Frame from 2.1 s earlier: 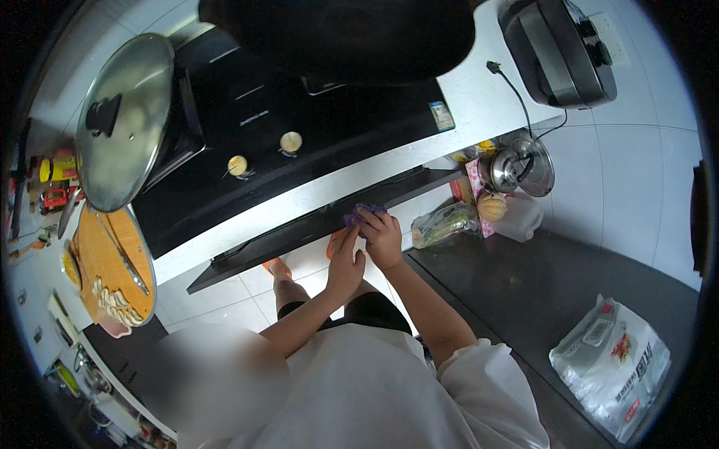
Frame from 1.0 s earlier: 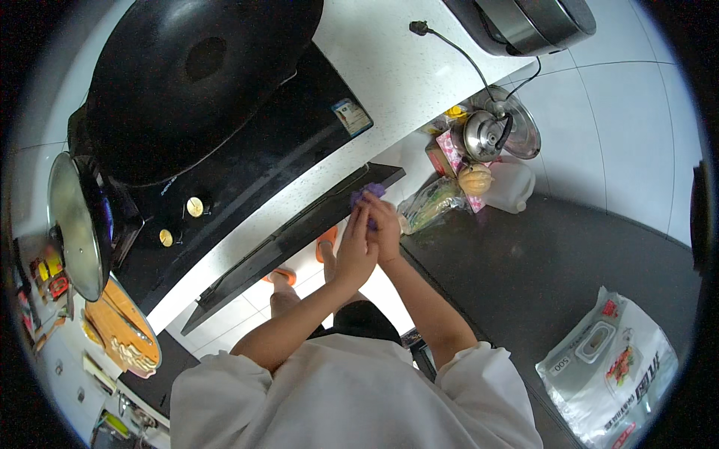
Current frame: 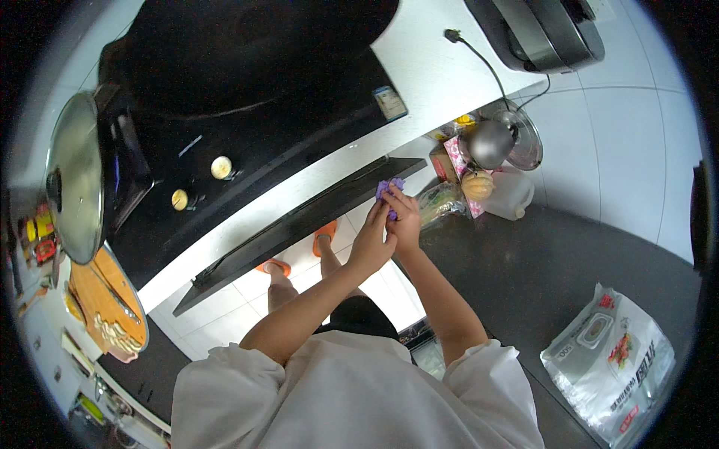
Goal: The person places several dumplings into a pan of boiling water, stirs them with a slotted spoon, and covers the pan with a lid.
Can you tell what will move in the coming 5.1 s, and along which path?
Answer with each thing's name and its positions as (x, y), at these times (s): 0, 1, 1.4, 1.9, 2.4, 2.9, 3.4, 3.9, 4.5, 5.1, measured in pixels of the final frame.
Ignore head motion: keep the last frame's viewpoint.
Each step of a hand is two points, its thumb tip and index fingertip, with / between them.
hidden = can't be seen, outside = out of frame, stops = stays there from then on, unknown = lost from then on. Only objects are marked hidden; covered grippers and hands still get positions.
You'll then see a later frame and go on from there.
purple cleaning cloth: (389, 192) (248, 276) (206, 300) (190, 310) (224, 287) (275, 253) (354, 208) (413, 173) (393, 189) (408, 177)
left hand: (392, 232)/(385, 201) (242, 313)/(229, 293) (212, 326)/(196, 310) (198, 331)/(186, 317) (234, 316)/(222, 297) (289, 285)/(277, 262) (363, 240)/(353, 216) (421, 200)/(412, 178) (401, 214)/(390, 192) (413, 205)/(403, 184)
right hand: (392, 215)/(385, 194) (251, 286)/(238, 273) (208, 310)/(198, 298) (194, 319)/(182, 312) (233, 302)/(221, 291) (287, 268)/(275, 256) (363, 225)/(355, 209) (416, 189)/(413, 174) (398, 205)/(395, 186) (406, 194)/(404, 176)

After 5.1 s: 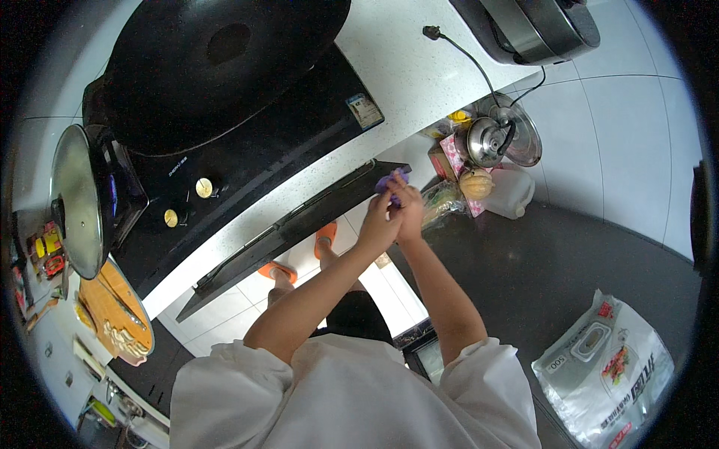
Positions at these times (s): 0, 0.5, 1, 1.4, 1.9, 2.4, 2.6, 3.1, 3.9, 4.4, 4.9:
purple cleaning cloth: (392, 183) (345, 214) (276, 260) (229, 291) (188, 319) (155, 336) (135, 337) (117, 356) (106, 335) (104, 332) (101, 347)
left hand: (398, 212)/(388, 190) (355, 243)/(346, 223) (281, 285)/(275, 267) (233, 313)/(230, 299) (198, 335)/(195, 323) (153, 347)/(147, 337) (136, 349)/(131, 339) (118, 363)/(114, 356) (98, 338)/(96, 331) (97, 322)/(100, 319) (95, 337)/(97, 333)
right hand: (390, 201)/(388, 183) (351, 232)/(341, 215) (279, 274)/(270, 258) (235, 303)/(222, 289) (195, 328)/(184, 316) (158, 335)/(145, 321) (140, 338)/(126, 324) (119, 356)/(109, 346) (100, 335)/(100, 320) (99, 330)/(98, 320) (98, 347)/(96, 336)

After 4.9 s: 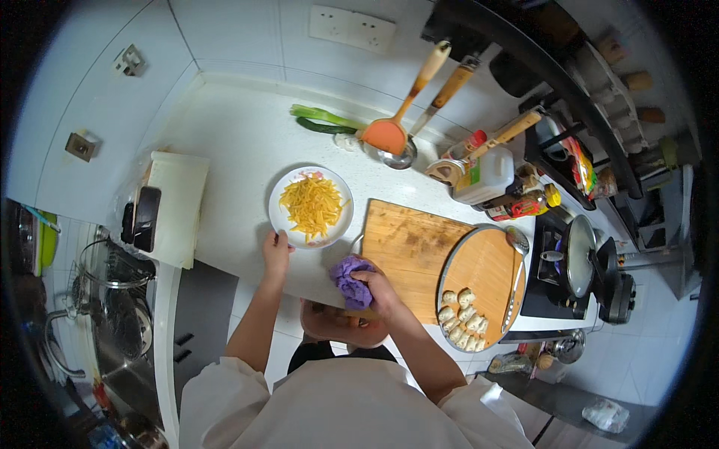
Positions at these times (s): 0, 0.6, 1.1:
purple cleaning cloth: (353, 280) (332, 304) (376, 316)
white plate of shredded yellow food: (311, 207) (293, 201) (293, 201)
left hand: (284, 230)/(288, 232) (268, 236)/(267, 232) (364, 280)/(370, 273)
right hand: (354, 274)/(351, 256) (332, 300)/(329, 283) (378, 312)/(374, 299)

